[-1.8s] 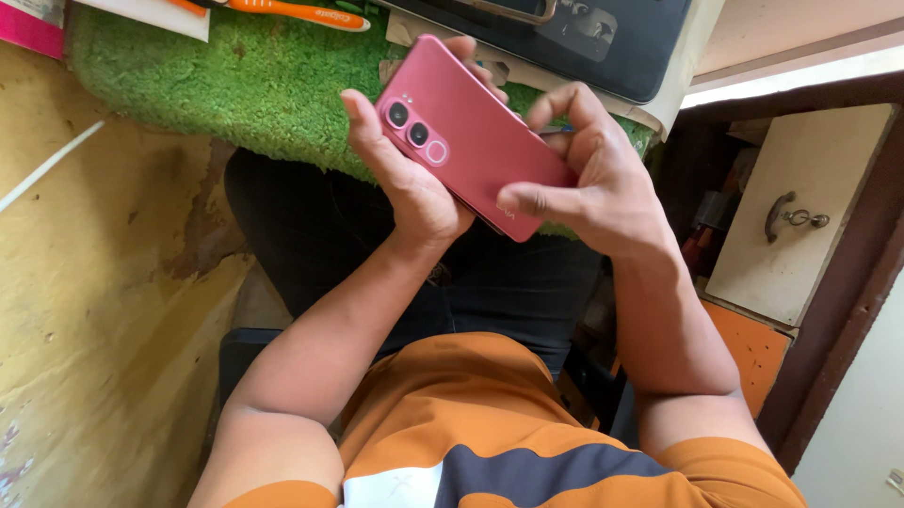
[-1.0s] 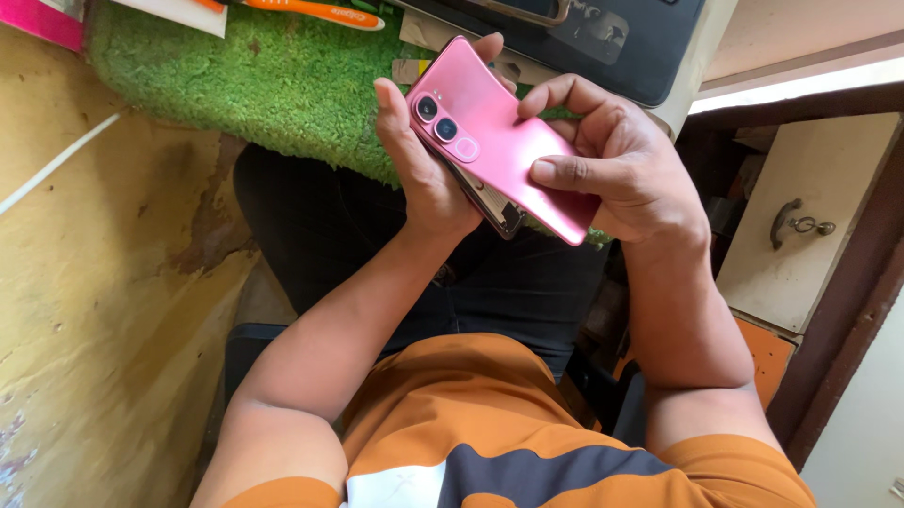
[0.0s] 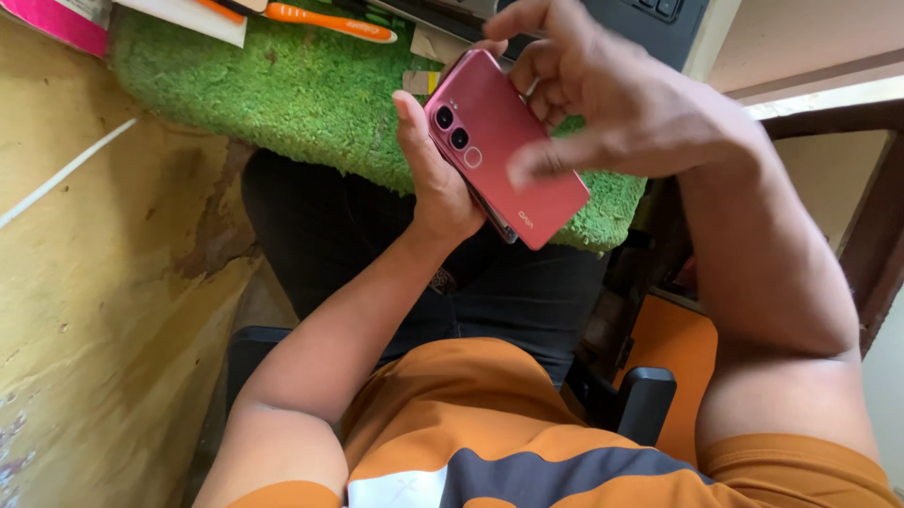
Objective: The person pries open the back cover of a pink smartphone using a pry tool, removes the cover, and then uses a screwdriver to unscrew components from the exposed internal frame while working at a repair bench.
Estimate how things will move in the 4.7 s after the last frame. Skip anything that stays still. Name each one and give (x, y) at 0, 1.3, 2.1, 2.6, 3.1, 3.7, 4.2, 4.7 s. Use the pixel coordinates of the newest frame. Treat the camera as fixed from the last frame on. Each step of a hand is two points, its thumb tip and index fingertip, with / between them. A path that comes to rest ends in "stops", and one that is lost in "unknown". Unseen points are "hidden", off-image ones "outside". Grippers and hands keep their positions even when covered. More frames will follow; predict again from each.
pink phone back cover: (506, 148) outside hidden hidden hidden hidden hidden hidden
smartphone body with exposed internals: (483, 169) (486, 154) (415, 118) (443, 126) (502, 160) (500, 176) (493, 170) (522, 165)
small metal pry tool: hidden (572, 145) (572, 145) (572, 141) hidden hidden (581, 133) (601, 127)
left hand: (387, 97)/(496, 58) (388, 82)/(501, 47) (294, 73)/(384, 13) (354, 80)/(382, 60) (447, 129)/(472, 107) (479, 152)/(479, 125) (471, 140)/(471, 118) (495, 136)/(492, 112)
right hand: (510, 194)/(494, 25) outside/(836, 14) (599, 153)/(608, 130) (590, 150)/(605, 125) (534, 230)/(571, 144) (543, 236)/(637, 102) (593, 141)/(618, 111) (621, 148)/(630, 142)

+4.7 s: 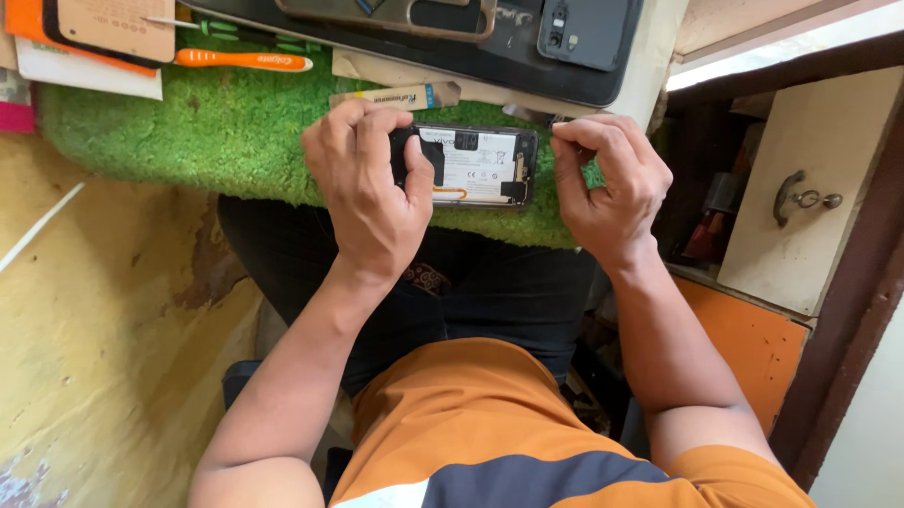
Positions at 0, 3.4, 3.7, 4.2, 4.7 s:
red and white screwdriver: hidden outside outside outside (600, 143)
left hand: (416, 143)/(403, 119) outside outside outside (510, 192)/(506, 149)
right hand: (558, 135)/(564, 129) outside outside (692, 3)/outside (583, 150)/(638, 100)

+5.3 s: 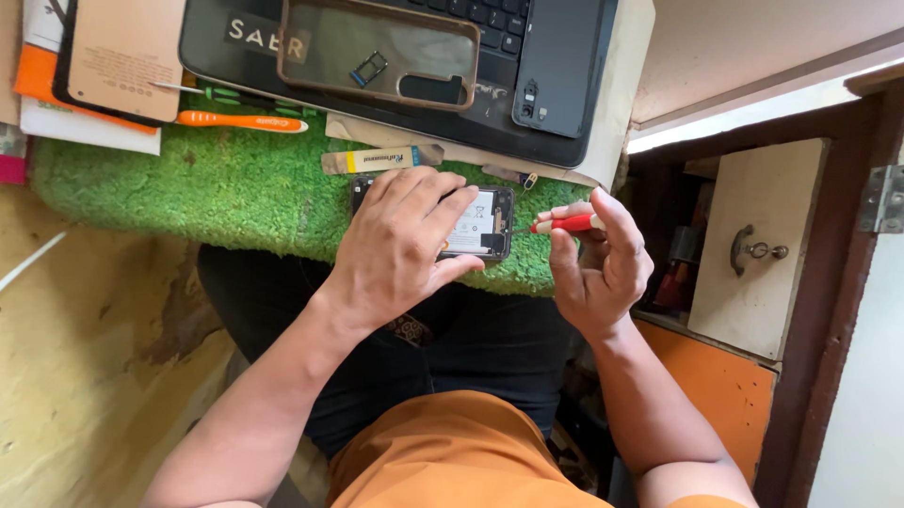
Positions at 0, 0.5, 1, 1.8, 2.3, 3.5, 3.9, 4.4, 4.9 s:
red and white screwdriver: (571, 223) (554, 227) (546, 222) (553, 229) (556, 224) (581, 226) (608, 220) (610, 221) (580, 190)
left hand: (475, 268)/(471, 188) (477, 263)/(471, 186) (480, 262)/(472, 186) (501, 248)/(506, 228) (508, 227)/(502, 231) (511, 218)/(501, 219) (506, 221)/(502, 226) (336, 44)/(341, 36) (416, 172)/(390, 161)
right hand: (555, 233)/(598, 194) (541, 229)/(565, 205) (537, 222)/(544, 203) (529, 226)/(551, 194) (546, 225)/(568, 190) (568, 223)/(595, 196) (604, 219)/(640, 194) (606, 220)/(637, 195) (571, 186)/(597, 150)

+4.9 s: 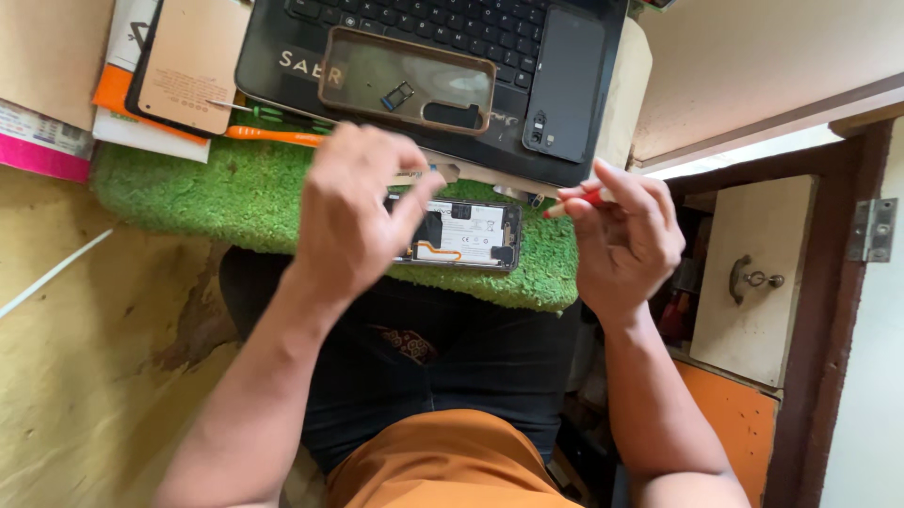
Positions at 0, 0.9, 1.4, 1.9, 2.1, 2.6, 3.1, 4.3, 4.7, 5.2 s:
red and white screwdriver: (582, 202) (567, 185) (555, 190) (545, 190) (540, 193) (542, 189) (544, 191) (547, 193) (543, 188) (541, 188)
left hand: (435, 182)/(414, 171) (428, 285)/(418, 179) (412, 275)/(404, 175) (414, 273)/(403, 180) (414, 272)/(405, 182) (413, 272)/(404, 180) (411, 272)/(404, 186) stops
right hand: (574, 199)/(596, 166) (556, 181)/(582, 150) (546, 184)/(558, 155) (524, 186)/(541, 154) (542, 190)/(540, 163) (519, 198)/(543, 156) (520, 188)/(542, 153) (526, 194)/(548, 156) (521, 191)/(539, 150) (537, 192)/(546, 156)

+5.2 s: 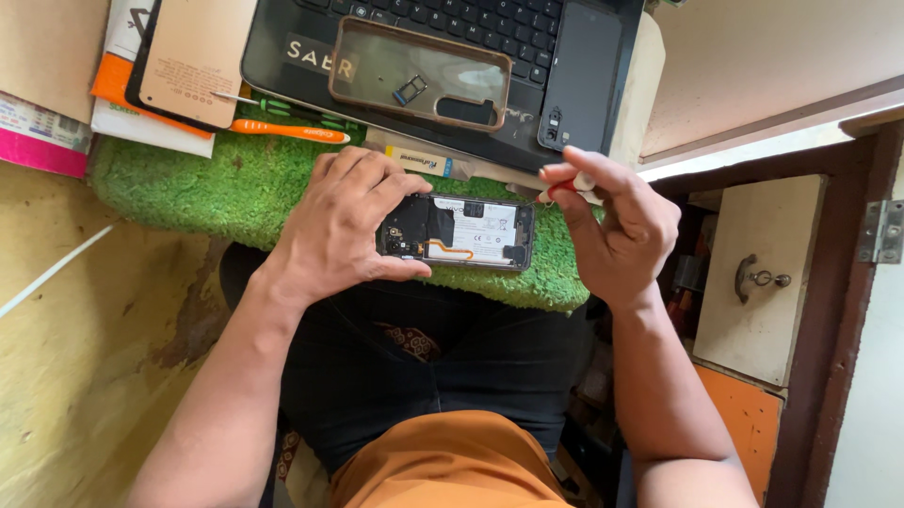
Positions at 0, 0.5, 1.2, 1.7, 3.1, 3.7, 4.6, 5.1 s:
red and white screwdriver: (564, 186) (557, 190) (609, 179) (626, 176) (584, 190) (564, 204) (571, 207) (577, 198)
left hand: (424, 273)/(424, 186) (503, 219)/(508, 204) (523, 197)/(521, 202) (485, 173)/(486, 166) (427, 279)/(415, 187) (417, 276)/(406, 184) stops
right hand: (559, 190)/(570, 154) (574, 189)/(558, 157) (618, 174)/(637, 142) (634, 171)/(654, 141) (584, 183)/(602, 151) (556, 217)/(556, 179) (551, 220)/(574, 179) (554, 200)/(584, 158)

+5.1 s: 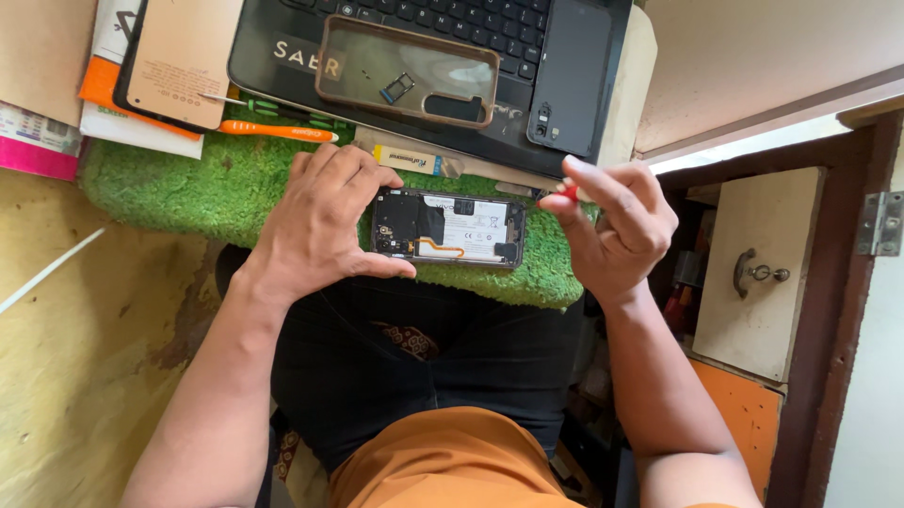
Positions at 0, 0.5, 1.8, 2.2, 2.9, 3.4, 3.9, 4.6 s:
red and white screwdriver: (565, 193) (562, 189) (567, 186) (565, 186) (628, 181) (634, 180) (614, 187) (570, 205)
left hand: (410, 276)/(394, 183) (408, 272)/(395, 183) (407, 271)/(394, 184) (414, 276)/(397, 181) (517, 206)/(516, 209) (528, 190)/(528, 190) (372, 66)/(359, 68) (468, 272)/(459, 183)
right hand: (543, 195)/(571, 153) (552, 189)/(564, 156) (568, 191)/(574, 151) (565, 189)/(578, 151) (625, 185)/(659, 145) (634, 182)/(666, 145) (613, 186)/(639, 150) (559, 206)/(583, 174)

